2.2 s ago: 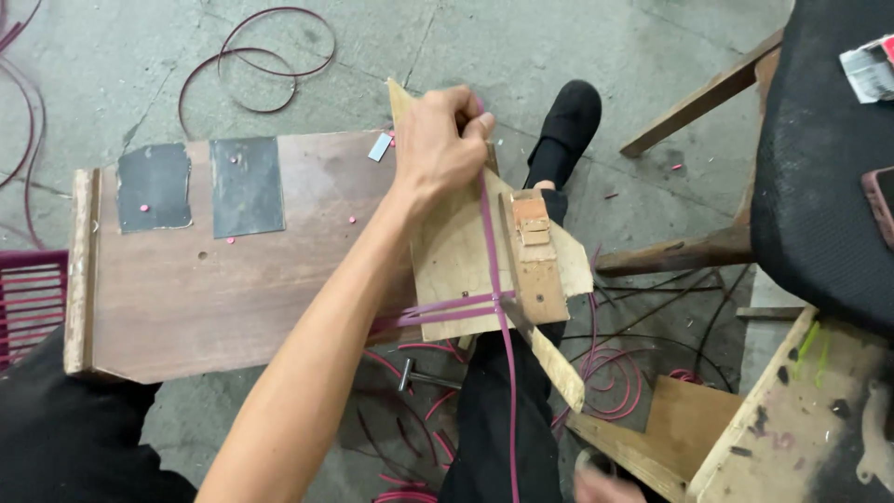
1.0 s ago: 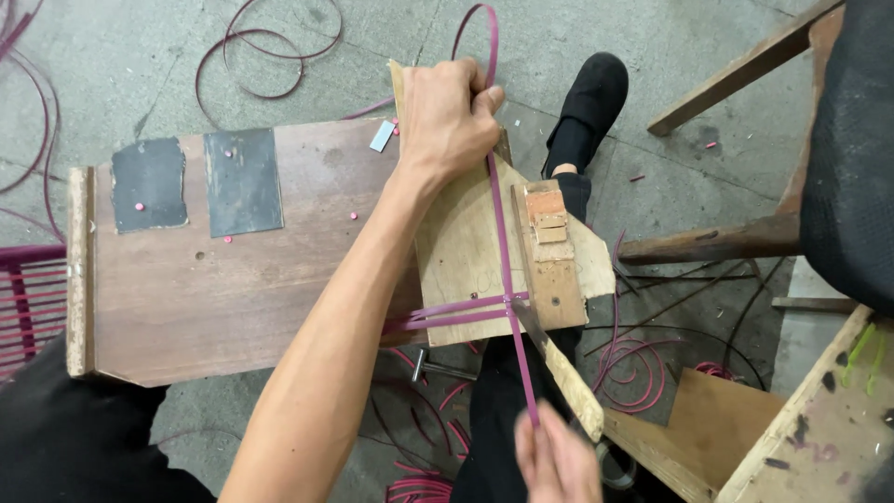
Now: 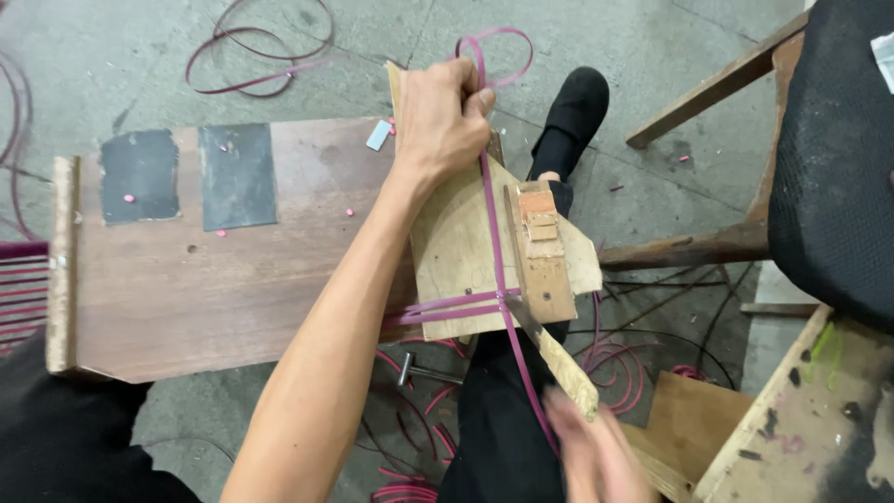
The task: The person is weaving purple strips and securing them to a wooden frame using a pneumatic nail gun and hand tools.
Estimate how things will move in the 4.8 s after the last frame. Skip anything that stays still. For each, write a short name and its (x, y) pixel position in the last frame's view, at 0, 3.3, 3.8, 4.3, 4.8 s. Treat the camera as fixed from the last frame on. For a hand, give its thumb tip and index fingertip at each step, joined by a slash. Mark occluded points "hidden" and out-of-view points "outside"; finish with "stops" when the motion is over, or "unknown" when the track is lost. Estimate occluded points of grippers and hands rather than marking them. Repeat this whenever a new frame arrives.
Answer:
long purple plastic strip: (499, 272) hidden (505, 243) stops
right hand: (571, 441)/(554, 419) outside (510, 284)/(484, 283) (506, 297)/(490, 317) (507, 300)/(490, 319)

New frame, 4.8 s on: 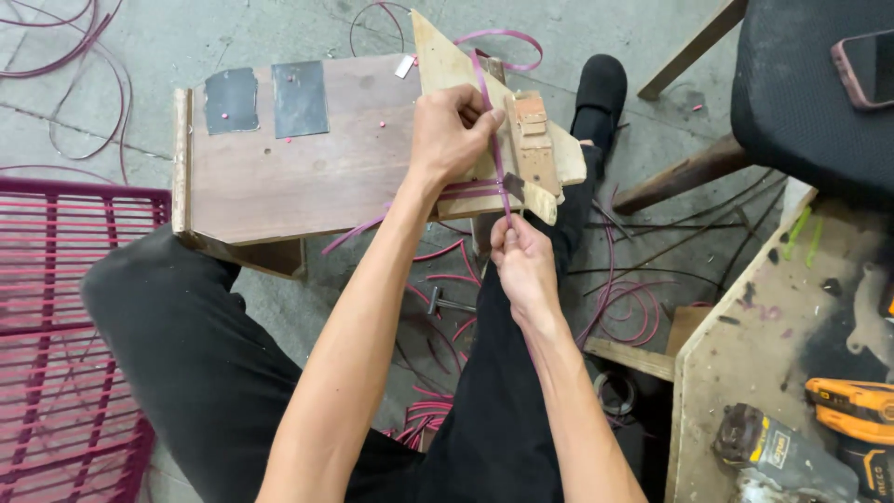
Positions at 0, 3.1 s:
long purple plastic strip: (500, 179) (530, 162)
left hand: (497, 111)/(487, 116) outside
right hand: (507, 228)/(492, 240) outside

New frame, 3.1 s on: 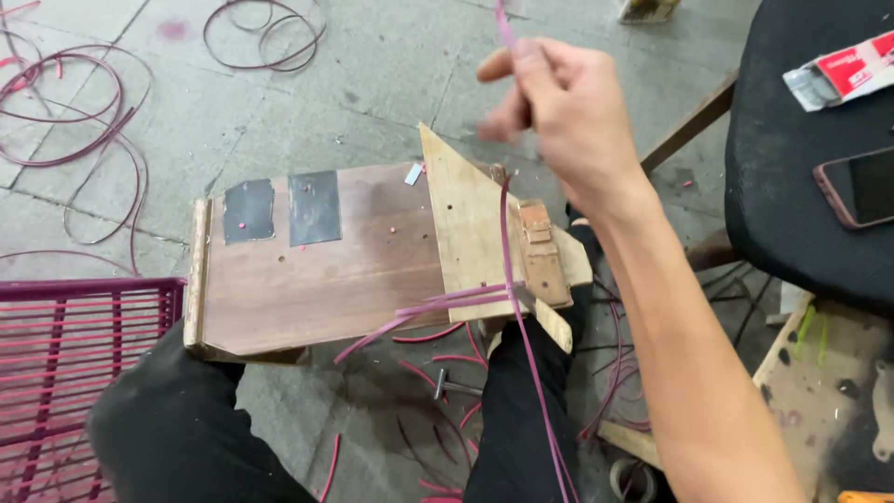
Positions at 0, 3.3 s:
long purple plastic strip: (508, 272) (485, 276)
left hand: (401, 2)/(379, 32) (476, 207)/(472, 208)
right hand: (524, 52)/(494, 89) (624, 494)/(617, 468)

